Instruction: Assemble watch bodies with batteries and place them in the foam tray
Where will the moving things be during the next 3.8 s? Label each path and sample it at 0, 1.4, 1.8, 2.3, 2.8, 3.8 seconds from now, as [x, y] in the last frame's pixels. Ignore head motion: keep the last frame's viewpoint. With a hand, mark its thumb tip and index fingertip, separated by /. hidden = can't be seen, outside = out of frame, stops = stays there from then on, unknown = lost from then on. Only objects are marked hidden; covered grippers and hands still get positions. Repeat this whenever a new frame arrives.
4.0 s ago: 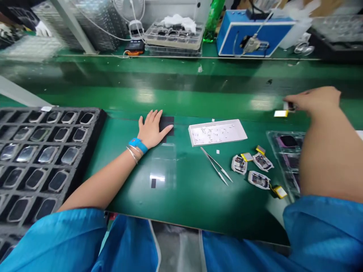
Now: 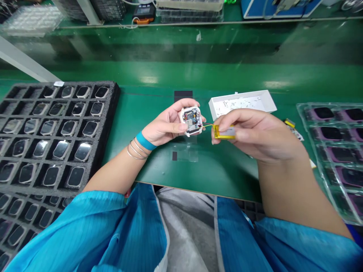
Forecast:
white watch body with battery: [192, 121] [183, 116] [180, 114] [180, 116] [187, 123] [187, 122]
small black adhesive pad: [175, 156] [175, 156] [175, 156] [172, 155] [191, 124] hidden
left hand: [193, 128]/[195, 106] [189, 113]/[189, 111] [183, 112]/[184, 110] [182, 113]/[185, 111] [194, 121]/[194, 118] [193, 121]/[195, 119]
right hand: [227, 137]/[218, 133] [189, 129]/[188, 128] [179, 152]/[178, 154] [175, 156]/[177, 160] [189, 126]/[198, 123] [191, 122]/[195, 115]

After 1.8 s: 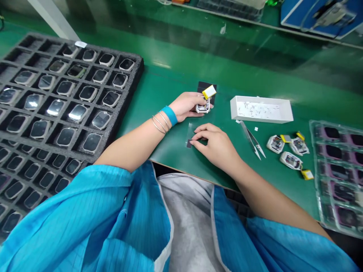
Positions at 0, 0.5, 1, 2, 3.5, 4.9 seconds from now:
white watch body with battery: [203, 104] [202, 106] [209, 114] [209, 113] [212, 108] hidden
clear plastic backing film: [193, 136] [193, 136] [193, 136] [193, 136] [193, 136] [238, 128]
small black adhesive pad: [189, 144] [194, 139] [216, 114] hidden hidden hidden
left hand: [206, 102]/[208, 101] [206, 104]/[209, 101] [217, 113]/[218, 110] [215, 113]/[218, 111] [221, 113]/[222, 102] outside
right hand: [192, 141]/[191, 143] [197, 141]/[197, 145] [214, 115]/[222, 115] [214, 114]/[219, 107] [209, 115]/[216, 97] [243, 95]/[253, 56]

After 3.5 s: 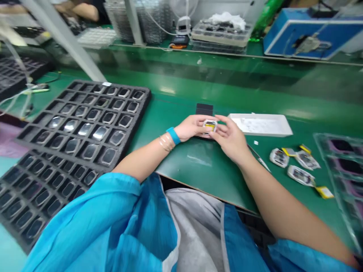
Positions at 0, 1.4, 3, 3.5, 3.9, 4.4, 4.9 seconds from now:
purple watch body with battery: hidden hidden outside [249, 113] [227, 127] [223, 137] [223, 134]
clear plastic backing film: [200, 159] [232, 142] hidden hidden hidden hidden hidden
left hand: [218, 130]/[218, 120] [49, 109]/[24, 99] [208, 141]/[212, 122] [231, 126]/[231, 110] [229, 122]/[231, 118] [231, 134]/[225, 129] [227, 142]/[221, 127]
right hand: [207, 132]/[213, 116] [233, 115]/[236, 86] [355, 107]/outside [245, 120]/[262, 92] [233, 123]/[231, 116] [231, 130]/[227, 131] [230, 128]/[228, 129]

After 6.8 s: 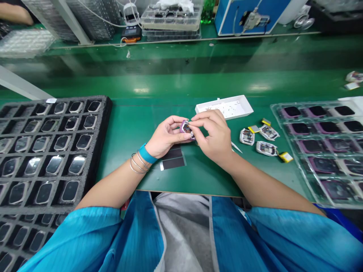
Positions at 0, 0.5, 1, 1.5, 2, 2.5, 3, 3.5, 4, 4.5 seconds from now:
purple watch body with battery: [187, 129] [187, 129] [185, 128] [184, 126] [182, 124] [175, 127] [177, 127] [179, 130] [185, 137] [188, 134]
left hand: [195, 136]/[185, 122] [195, 140]/[187, 120] [189, 135]/[190, 117] [186, 135]/[189, 115] [184, 130]/[185, 112] [176, 125]/[180, 107] [173, 131]/[179, 111] [178, 134]/[180, 113] [187, 141]/[186, 123] [190, 136]/[192, 125]
right hand: [192, 124]/[188, 128] [193, 124]/[189, 124] [190, 125]/[189, 125] [187, 130]/[187, 132] [187, 131]/[187, 133] [226, 103]/[223, 105] [186, 143]/[183, 124] [199, 138]/[194, 123] [193, 131]/[193, 119] [191, 125]/[189, 117]

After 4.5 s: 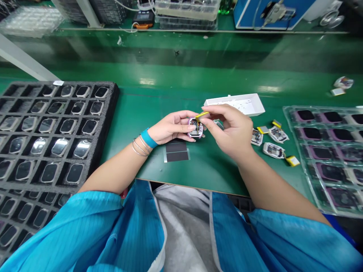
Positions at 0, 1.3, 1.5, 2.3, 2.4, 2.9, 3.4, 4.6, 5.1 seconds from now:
purple watch body with battery: [196, 128] [176, 119] [176, 119] [180, 121] [181, 121] [181, 123] stops
small black adhesive pad: hidden hidden [182, 128] [186, 120] [186, 122] [183, 124] hidden hidden hidden
left hand: [199, 129]/[200, 119] [178, 115]/[180, 113] [178, 116]/[181, 114] [183, 117]/[186, 113] [184, 118]/[187, 114] [186, 120]/[188, 117] [186, 119]/[188, 118] [189, 128]/[193, 115] [186, 120]/[190, 116]
right hand: [201, 119]/[199, 110] [184, 128]/[181, 129] [183, 127]/[182, 129] [188, 120]/[194, 122] [185, 122]/[194, 122] [182, 124]/[195, 119] [184, 124]/[193, 121] [190, 113]/[190, 113] [188, 115]/[187, 117]

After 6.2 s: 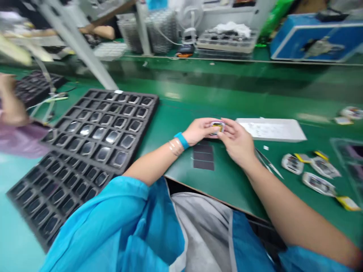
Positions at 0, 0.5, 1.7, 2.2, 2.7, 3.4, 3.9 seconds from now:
purple watch body with battery: [217, 127] [127, 114] [65, 127] hidden hidden hidden hidden
white watch body with battery: [352, 113] [352, 113] [352, 113] [352, 113] [290, 121] [232, 128] [230, 129]
left hand: [226, 128]/[224, 123] [129, 120]/[127, 105] [61, 126]/[58, 125] unknown
right hand: [214, 133]/[219, 121] [212, 133]/[223, 125] [218, 125]/[224, 125] [334, 91]/[339, 89] unknown

